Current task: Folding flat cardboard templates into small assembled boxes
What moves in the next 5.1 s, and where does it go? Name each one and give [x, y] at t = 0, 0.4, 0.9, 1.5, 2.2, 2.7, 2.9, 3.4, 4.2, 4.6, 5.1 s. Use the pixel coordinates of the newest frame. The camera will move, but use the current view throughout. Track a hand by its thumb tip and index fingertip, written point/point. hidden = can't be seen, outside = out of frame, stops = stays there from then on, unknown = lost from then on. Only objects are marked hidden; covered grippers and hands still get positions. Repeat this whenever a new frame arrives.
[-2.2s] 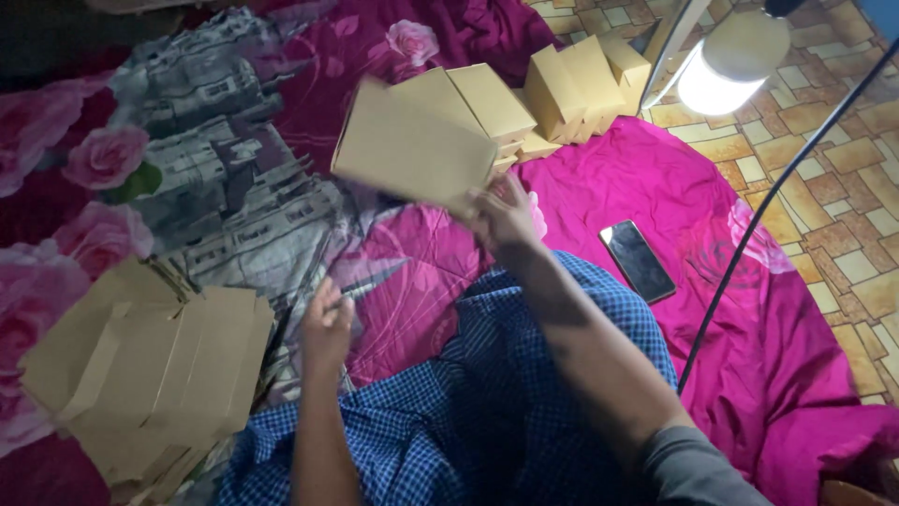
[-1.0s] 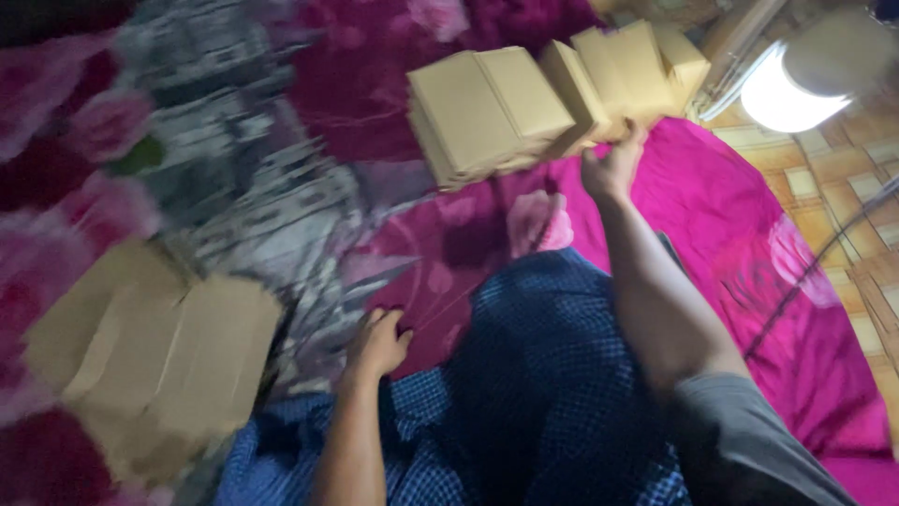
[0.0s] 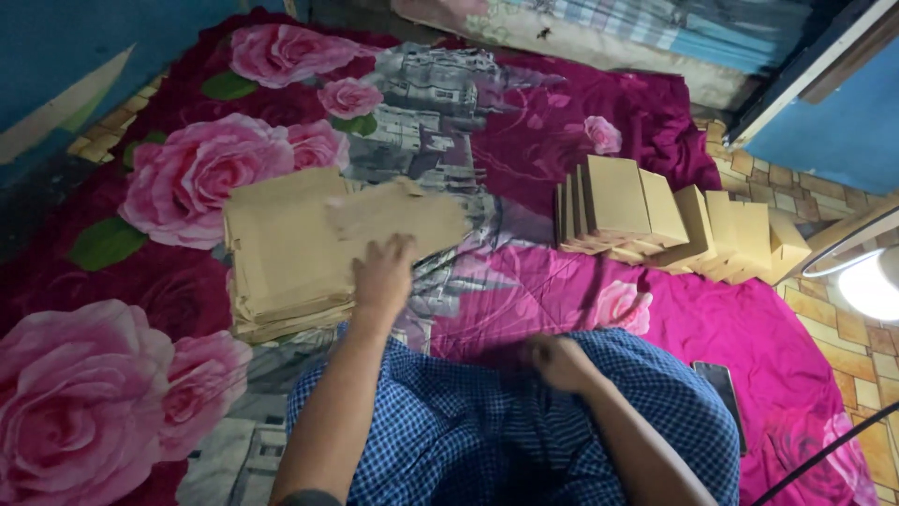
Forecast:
flat cardboard box template: [398, 222] [465, 286] [461, 284] [467, 287] [469, 289] [464, 290] [468, 289] stops
left hand: [402, 263]/[406, 243] [469, 324]/[454, 326] [464, 358]/[467, 334] [465, 351]/[481, 343] [457, 293]/[456, 277] [450, 283]/[455, 259] [452, 294]/[455, 263] [473, 299]/[459, 255] [472, 298]/[457, 258] [465, 280]/[444, 243] [462, 255]/[437, 219]
right hand: [529, 353]/[530, 345] [544, 335]/[552, 322] [463, 311]/[458, 287] [524, 302]/[529, 276] [450, 260]/[447, 247] [484, 252]/[495, 226] [497, 261]/[504, 222] [508, 239]/[512, 238] [507, 246]/[522, 230] [490, 271]/[500, 242] [486, 250]/[492, 221]

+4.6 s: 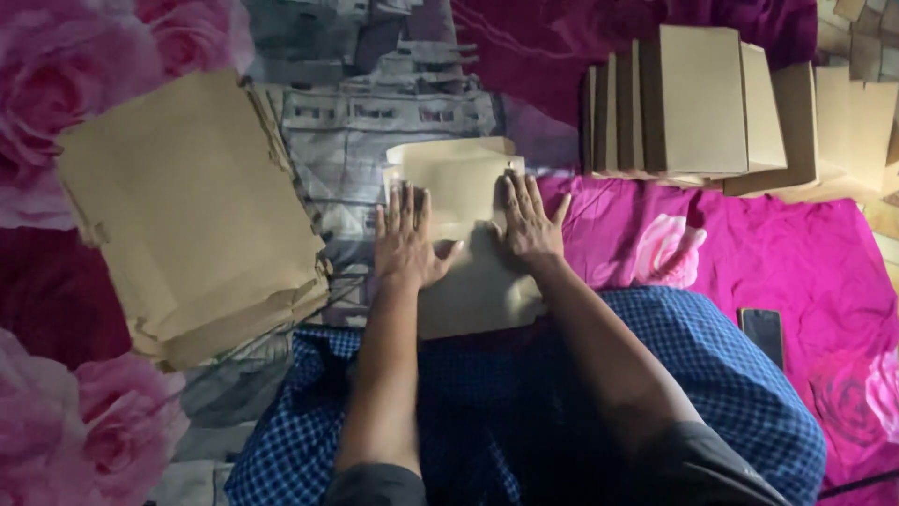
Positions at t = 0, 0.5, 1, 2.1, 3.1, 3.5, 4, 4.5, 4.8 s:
flat cardboard box template: [461, 236] [466, 231] [466, 227] [464, 239] [463, 225] [460, 228] [465, 226] [474, 251] [474, 243]
left hand: [461, 247]/[427, 191] [455, 209]/[413, 150] [449, 199]/[413, 148] [466, 336]/[451, 286] [460, 306]/[439, 268] [423, 317]/[413, 278] [424, 326]/[434, 298] [435, 300]/[431, 292] [431, 261]/[431, 252]
right hand: [494, 224]/[507, 178] [487, 193]/[495, 147] [490, 195]/[489, 147] [504, 320]/[505, 273] [475, 301]/[479, 253] [521, 293]/[522, 241] [513, 306]/[508, 276] [538, 276]/[527, 267] [513, 253]/[513, 233]

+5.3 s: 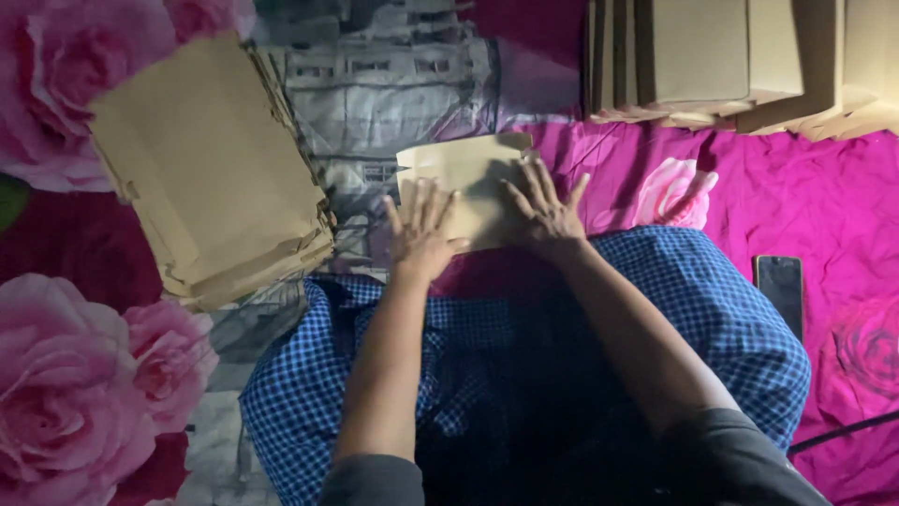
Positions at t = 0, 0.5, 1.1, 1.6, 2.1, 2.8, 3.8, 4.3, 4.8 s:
flat cardboard box template: [469, 193] [481, 192] [460, 175] [471, 154] stops
left hand: [466, 234]/[454, 186] [426, 229]/[403, 211] [394, 153]/[392, 126] [466, 249]/[477, 235] [441, 226]/[446, 239] [415, 221]/[407, 211] [420, 189]/[425, 185] [436, 181]/[445, 150] [436, 197]/[425, 152]
right hand: [522, 216]/[505, 181] [567, 209]/[564, 153] [524, 166]/[528, 162] [477, 248]/[485, 244] [478, 242]/[477, 231] [526, 219]/[521, 212] [528, 187]/[529, 186] [494, 183]/[503, 148] [533, 200]/[526, 153]

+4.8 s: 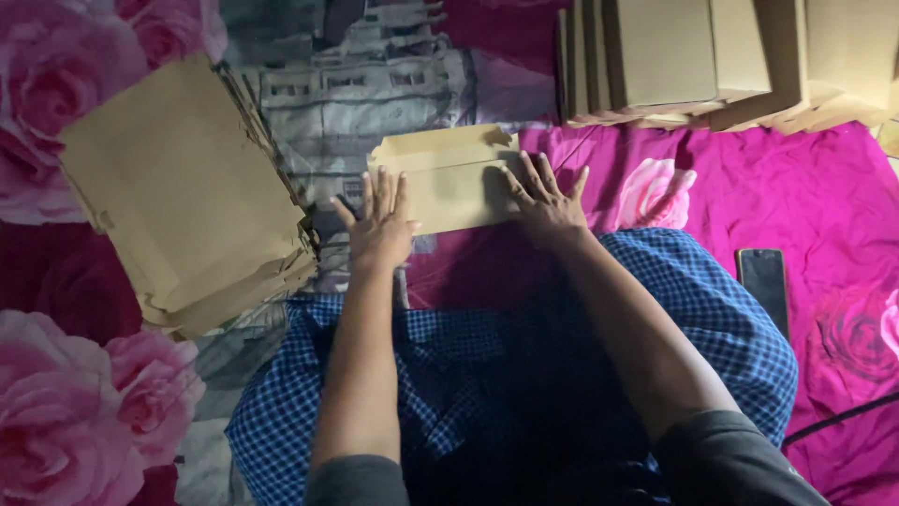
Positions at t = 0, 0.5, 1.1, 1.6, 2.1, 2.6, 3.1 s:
flat cardboard box template: [447, 180] [461, 160] [457, 176] [470, 188] [466, 195] stops
left hand: [419, 221]/[405, 177] [469, 188]/[489, 189] [405, 263]/[435, 240] [409, 276]/[400, 263] [399, 272]/[393, 250] [386, 266]/[397, 259] [397, 257]/[394, 249]
right hand: [517, 216]/[506, 170] [601, 182]/[590, 166] [488, 261]/[464, 233] [452, 268]/[460, 270] [442, 263]/[440, 258] [417, 268]/[437, 247] [468, 254]/[472, 220]

